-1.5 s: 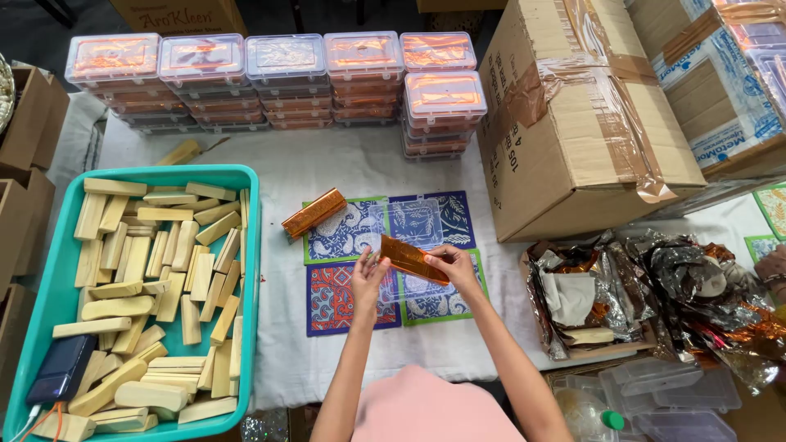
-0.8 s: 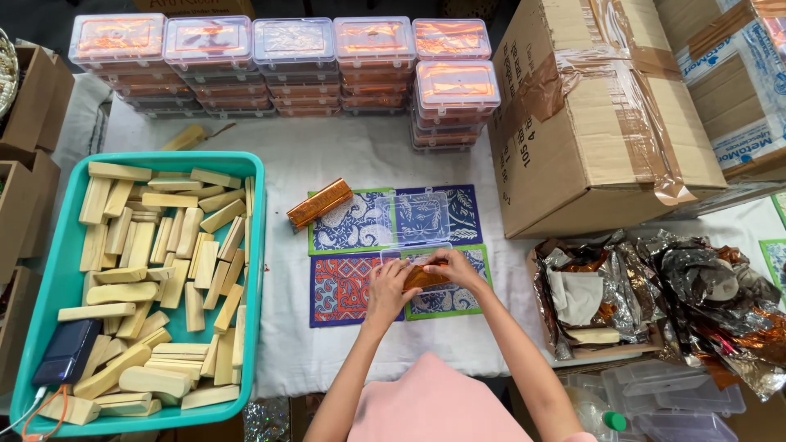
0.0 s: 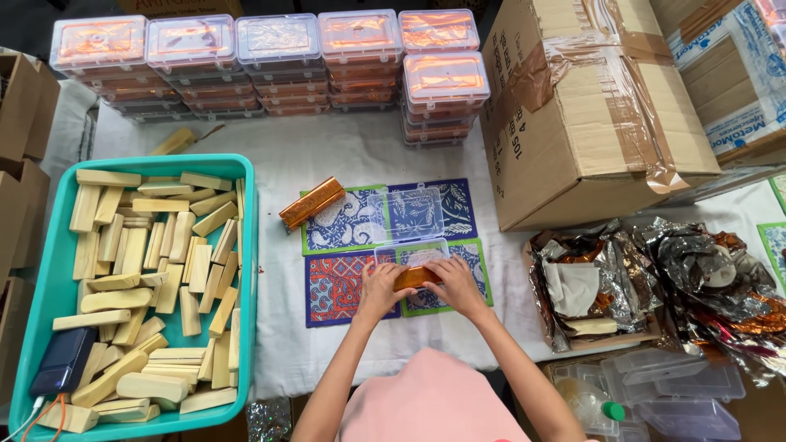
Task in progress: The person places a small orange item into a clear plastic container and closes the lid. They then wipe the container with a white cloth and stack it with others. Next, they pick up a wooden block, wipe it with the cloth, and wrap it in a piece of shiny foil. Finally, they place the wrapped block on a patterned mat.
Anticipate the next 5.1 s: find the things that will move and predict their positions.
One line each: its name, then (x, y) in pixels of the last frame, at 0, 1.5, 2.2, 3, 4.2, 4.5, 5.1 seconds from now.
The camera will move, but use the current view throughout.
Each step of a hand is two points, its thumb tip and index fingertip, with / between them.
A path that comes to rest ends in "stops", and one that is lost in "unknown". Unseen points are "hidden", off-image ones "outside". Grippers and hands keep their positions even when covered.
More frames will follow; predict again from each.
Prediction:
orange foil-wrapped block: (415, 277) (406, 283) (406, 280) (401, 275) (398, 279) (411, 284) (411, 284)
orange foil-wrapped block: (312, 203) (312, 203) (312, 203) (312, 203) (360, 227) (390, 247) (402, 255)
left hand: (415, 293)/(406, 266) (393, 274)/(398, 262) (399, 286)/(396, 269) (321, 238)/(309, 222) (365, 231)/(359, 219) (393, 251)/(393, 241) (405, 261)/(402, 246)
right hand: (426, 285)/(426, 264) (419, 294)/(416, 267) (418, 295)/(414, 268) (417, 295)/(415, 267) (409, 284)/(415, 254) (419, 259)/(418, 239) (420, 255)/(424, 248)

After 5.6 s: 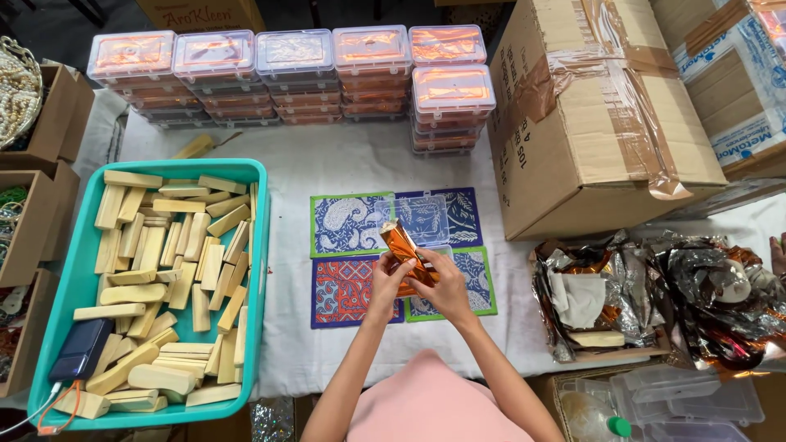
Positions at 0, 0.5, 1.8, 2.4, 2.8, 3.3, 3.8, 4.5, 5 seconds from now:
orange foil-wrapped block: (407, 254) (411, 266) (427, 256) (414, 264) stops
left hand: (411, 262)/(405, 251) (402, 260)/(400, 253) (402, 282)/(399, 268) (383, 272)/(375, 265) (402, 264)/(400, 257) (403, 264)/(400, 254) (393, 264)/(391, 258) (396, 282)/(386, 275) (403, 286)/(400, 276)
right hand: (408, 281)/(419, 248) (420, 285)/(420, 254) (444, 261)/(435, 245) (429, 262)/(420, 251) (422, 263)/(417, 253) (436, 260)/(432, 251) (447, 266)/(444, 254) (443, 280)/(447, 265) (442, 278)/(444, 268)

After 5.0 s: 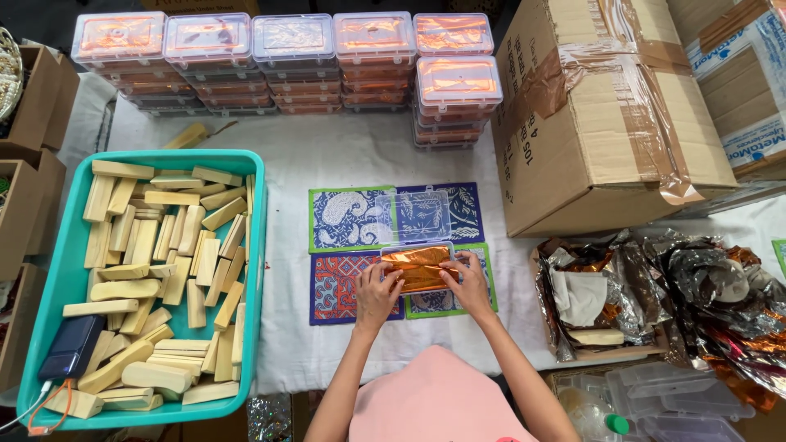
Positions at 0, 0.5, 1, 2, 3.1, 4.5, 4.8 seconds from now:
left hand: (402, 281)/(399, 271) (401, 283)/(396, 274) (399, 280)/(394, 274) (378, 276)/(381, 270) (386, 265)/(390, 249) (397, 286)/(402, 256) (397, 286)/(402, 257)
right hand: (441, 272)/(444, 263) (449, 238)/(458, 217) (460, 230)/(452, 224) (455, 258)/(456, 238) (443, 262)/(428, 243) (425, 284)/(421, 249) (425, 284)/(421, 250)

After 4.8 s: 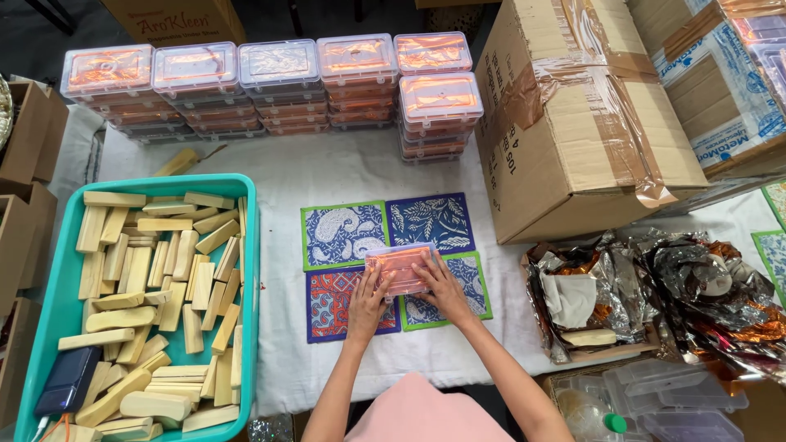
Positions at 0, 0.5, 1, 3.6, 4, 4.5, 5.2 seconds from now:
left hand: (389, 301)/(393, 272) (389, 301)/(392, 271) (390, 301)/(392, 272) outside (480, 395)/(495, 385) (372, 343)/(382, 333) (370, 339)/(380, 329)
right hand: (418, 297)/(412, 264) (419, 299)/(411, 263) (416, 300)/(412, 263) (413, 299)/(415, 263) (525, 263)/(537, 248) (546, 284)/(556, 278) (570, 293)/(575, 285)

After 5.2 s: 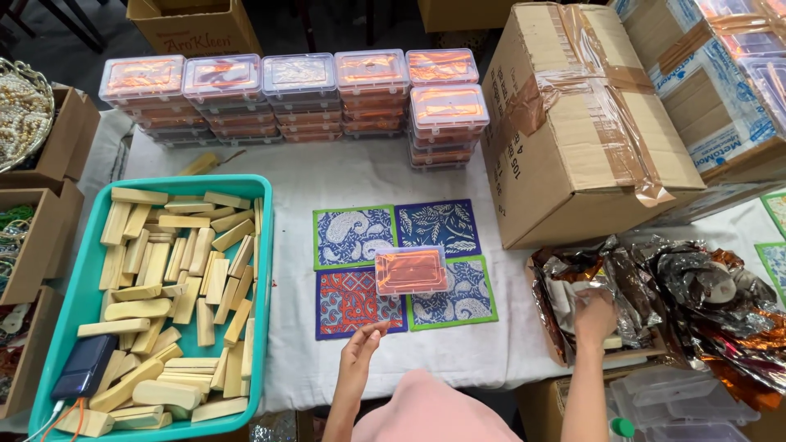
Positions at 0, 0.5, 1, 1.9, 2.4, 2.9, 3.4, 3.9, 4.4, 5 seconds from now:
white cloth: (580, 298) (516, 278) (432, 301) (414, 266) (412, 265) (428, 261) (396, 256) (419, 272) (383, 256) (416, 276)
left hand: (376, 334)/(386, 325) (396, 328)/(397, 312) (416, 306)/(403, 279) (392, 313)/(377, 287) (387, 311)/(375, 286) stops
right hand: (574, 298)/(580, 291) (520, 290)/(526, 275) (444, 294)/(453, 262) (409, 287)/(406, 264) (408, 287)/(406, 263) (419, 278)/(422, 257) (383, 265)/(383, 242) (413, 290)/(412, 263) (378, 271)/(380, 244) (411, 298)/(417, 270)

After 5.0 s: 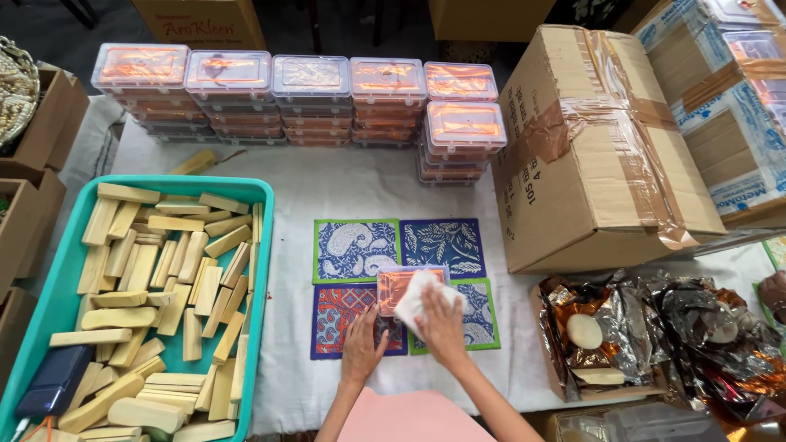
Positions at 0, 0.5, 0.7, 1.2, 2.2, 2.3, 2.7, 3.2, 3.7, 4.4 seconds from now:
white cloth: (429, 302) (404, 270) (389, 281) (431, 289) (431, 267) (427, 268) (431, 290) (422, 266) (407, 283) (442, 269)
left hand: (385, 332)/(373, 305) (383, 331)/(374, 305) (381, 331)/(374, 306) (383, 329)/(375, 303) (391, 323)/(379, 298) (392, 320)/(385, 294) (389, 315)/(388, 299) (384, 314)/(387, 296) (381, 311)/(382, 298) (386, 299)/(371, 291)
right hand: (414, 317)/(422, 288) (386, 273)/(391, 249) (374, 291)/(376, 265) (419, 300)/(427, 273) (424, 277)/(434, 253) (427, 280)/(436, 256) (419, 300)/(422, 274) (405, 274)/(410, 248) (391, 300)/(392, 273) (448, 277)/(447, 259)

